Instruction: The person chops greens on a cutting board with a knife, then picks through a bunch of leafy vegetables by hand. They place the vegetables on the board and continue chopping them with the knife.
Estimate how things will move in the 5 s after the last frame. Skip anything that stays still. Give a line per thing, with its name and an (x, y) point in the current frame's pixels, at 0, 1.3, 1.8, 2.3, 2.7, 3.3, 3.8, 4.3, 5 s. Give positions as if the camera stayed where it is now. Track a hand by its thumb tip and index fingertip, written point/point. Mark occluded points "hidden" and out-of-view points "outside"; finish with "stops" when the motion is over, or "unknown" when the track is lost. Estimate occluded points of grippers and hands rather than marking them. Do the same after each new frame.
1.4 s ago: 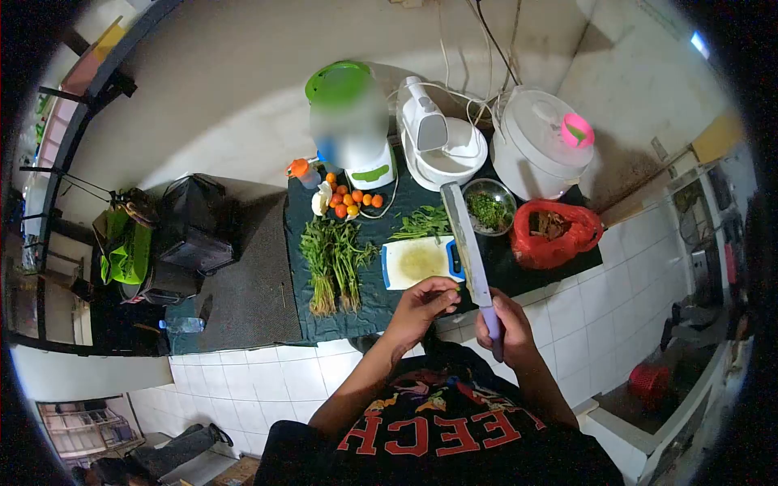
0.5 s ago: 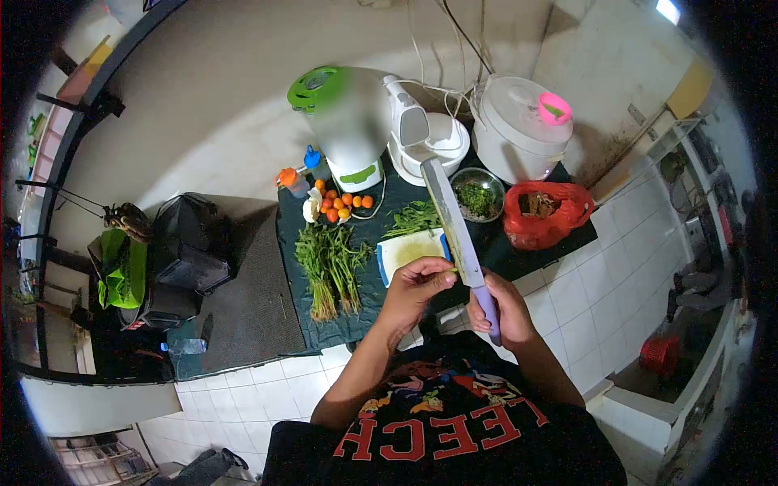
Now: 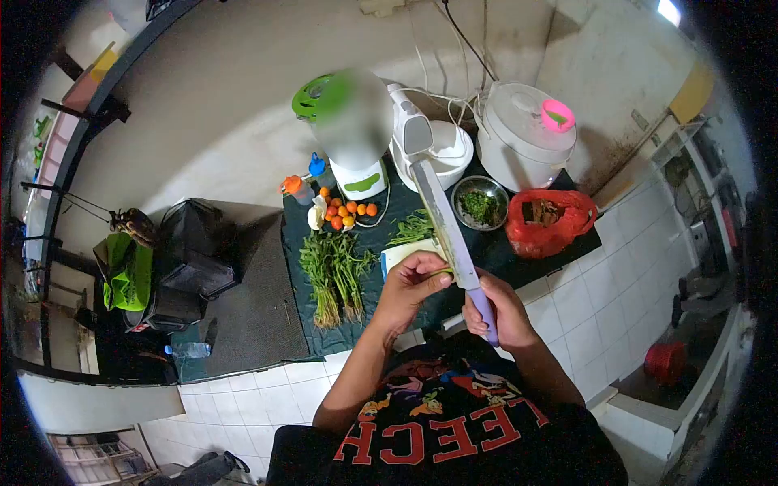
kitchen knife with purple handle: (455, 247) (416, 221) (410, 223) (406, 222) (424, 211) (469, 264) (453, 286) (444, 283) (434, 275)
green vegetable stem: (438, 272) (416, 242) (415, 244) (417, 246) (415, 246) (399, 245) (411, 265) (422, 263) (417, 262)
left hand: (447, 276)/(445, 266) (413, 242)/(414, 218) (403, 239)/(405, 215) (411, 241)/(409, 216) (404, 244)/(400, 227) (400, 248)/(394, 243) (413, 272)/(412, 266) (416, 270)/(419, 263) (415, 271)/(422, 261)
right hand: (486, 275)/(458, 269) (446, 253)/(423, 241) (443, 251)/(421, 237) (438, 248)/(417, 235) (448, 232)/(426, 231) (487, 282)/(479, 280) (468, 298)/(465, 295) (458, 304)/(456, 287) (446, 299)/(445, 280)

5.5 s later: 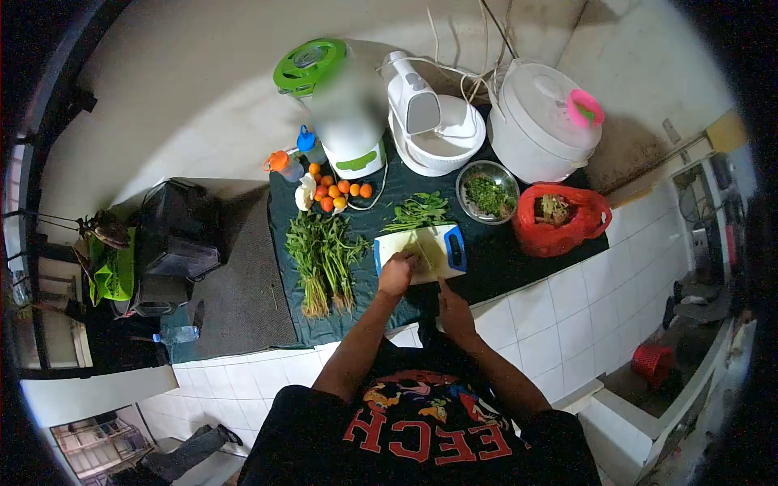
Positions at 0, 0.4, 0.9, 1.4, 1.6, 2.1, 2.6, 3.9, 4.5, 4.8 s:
right hand: (440, 295)/(442, 275) (437, 293)/(437, 274) (435, 303)/(436, 284) (437, 299)/(438, 280) (436, 297)/(437, 279) (433, 294)/(434, 279) (432, 294)/(434, 275) (428, 294)/(431, 275) (426, 290)/(428, 271) (421, 295)/(425, 279)

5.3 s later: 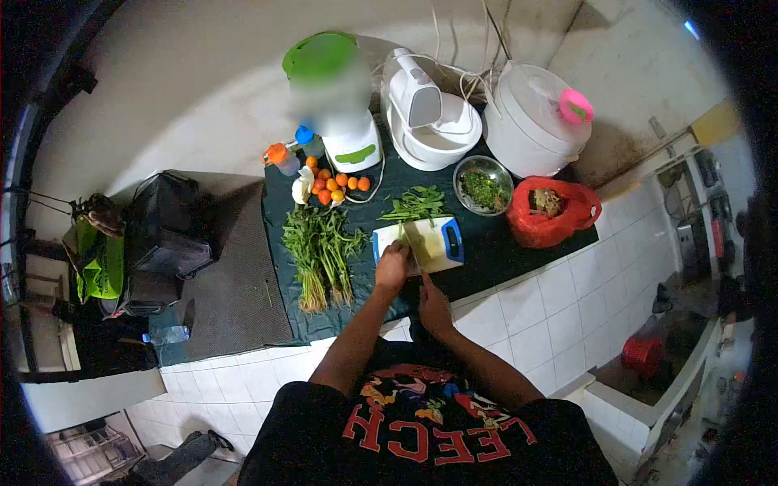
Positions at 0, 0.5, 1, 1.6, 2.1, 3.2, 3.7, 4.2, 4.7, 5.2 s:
kitchen knife with purple handle: (418, 264) (420, 263) (417, 264) (416, 256) (421, 249) (434, 270) (432, 259) (424, 262) stops
green vegetable stem: (404, 239) (404, 239) (402, 238) (402, 237) (393, 225) (401, 217) (407, 239) stops
left hand: (406, 255)/(407, 247) (410, 252)/(410, 245) (408, 248)/(408, 244) (406, 247)/(404, 243) (403, 232)/(397, 222) (403, 228)/(404, 222) (408, 247)/(410, 242) (403, 255)/(411, 245) stops
right hand: (422, 286)/(425, 269) (422, 282)/(424, 266) (419, 274)/(422, 258) (416, 269)/(419, 253) (425, 272)/(428, 258) (444, 301)/(445, 283) (437, 284)/(439, 266) (432, 291)/(435, 273) (433, 290)/(434, 271) (429, 283)/(431, 265)

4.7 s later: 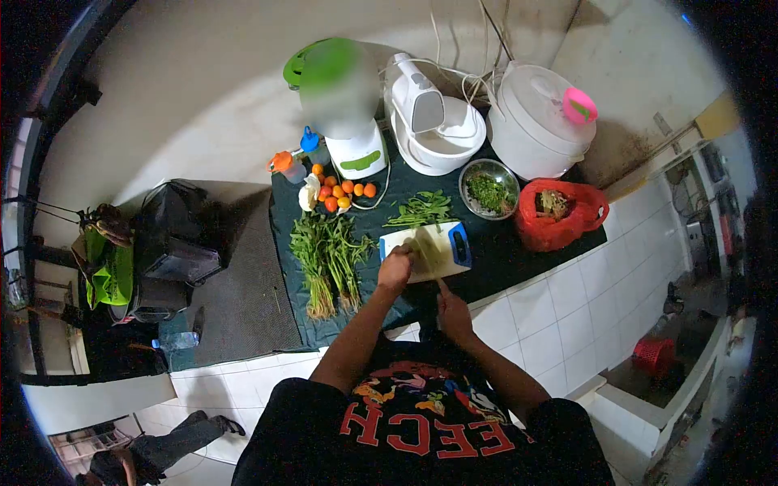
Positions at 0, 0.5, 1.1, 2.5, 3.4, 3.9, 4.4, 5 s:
kitchen knife with purple handle: (434, 270) (429, 267) (426, 262) (420, 264) (419, 265) (417, 266) (415, 264) (414, 257)
right hand: (440, 295)/(440, 277) (435, 289)/(437, 271) (429, 277)/(431, 262) (424, 281)/(426, 267) (422, 280)/(424, 267) (420, 278)/(422, 267) (418, 275)/(420, 261) (416, 267)/(419, 252)

